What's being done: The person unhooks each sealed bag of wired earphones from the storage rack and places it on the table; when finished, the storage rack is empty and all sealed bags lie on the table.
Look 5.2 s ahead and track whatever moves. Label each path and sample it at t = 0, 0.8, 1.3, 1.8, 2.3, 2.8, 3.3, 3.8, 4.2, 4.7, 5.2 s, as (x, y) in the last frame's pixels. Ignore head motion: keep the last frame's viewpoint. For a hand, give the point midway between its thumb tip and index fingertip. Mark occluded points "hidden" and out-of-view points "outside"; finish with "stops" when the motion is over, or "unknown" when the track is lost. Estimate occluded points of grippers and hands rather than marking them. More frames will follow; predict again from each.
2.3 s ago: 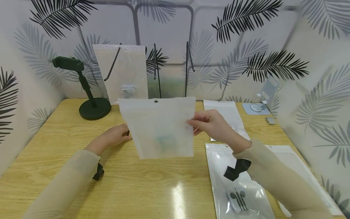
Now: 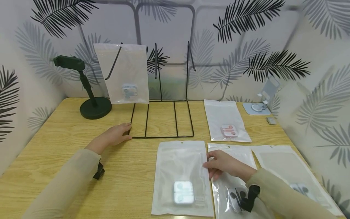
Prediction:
right hand: (202, 160) (202, 160) (203, 144) (194, 125) (190, 129) (190, 133) stops

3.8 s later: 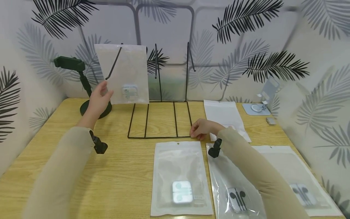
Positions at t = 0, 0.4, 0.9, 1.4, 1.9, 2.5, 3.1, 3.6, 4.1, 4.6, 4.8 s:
sealed bag of light-blue earphones: (125, 74) (125, 74) (125, 74) (126, 74) (124, 75) (123, 76) (119, 77) (119, 80) (119, 85) (117, 92) (117, 95)
left hand: (116, 87) (113, 85) (114, 84) (114, 83) (119, 86) (117, 85) (110, 84) (109, 85) (108, 89) (106, 95) (106, 99)

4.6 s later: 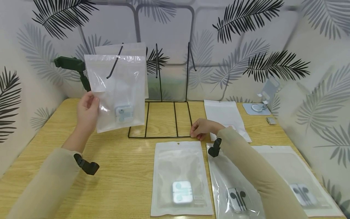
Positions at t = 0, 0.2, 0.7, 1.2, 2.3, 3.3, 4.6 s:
sealed bag of light-blue earphones: (118, 92) (117, 95) (114, 104) (113, 111) (116, 140) (122, 170) (123, 180)
left hand: (107, 95) (106, 99) (102, 108) (101, 113) (104, 134) (111, 158) (102, 159)

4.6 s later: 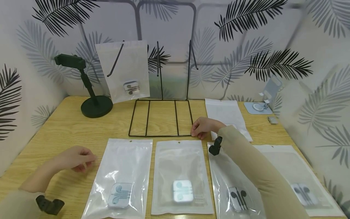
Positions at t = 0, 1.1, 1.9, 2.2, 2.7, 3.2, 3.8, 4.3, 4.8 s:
sealed bag of black earphones: (125, 71) (125, 71) (125, 71) (126, 71) (125, 72) (124, 75) (125, 79) (125, 83) (121, 88)
left hand: (103, 157) (112, 87) (111, 76) (114, 77) (115, 77) (113, 77) (113, 79) (111, 82) (108, 86)

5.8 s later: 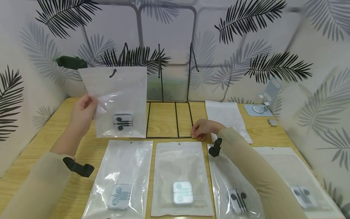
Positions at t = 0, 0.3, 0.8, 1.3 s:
sealed bag of black earphones: (118, 102) (115, 107) (112, 112) (99, 120)
left hand: (107, 99) (105, 103) (102, 105) (90, 112)

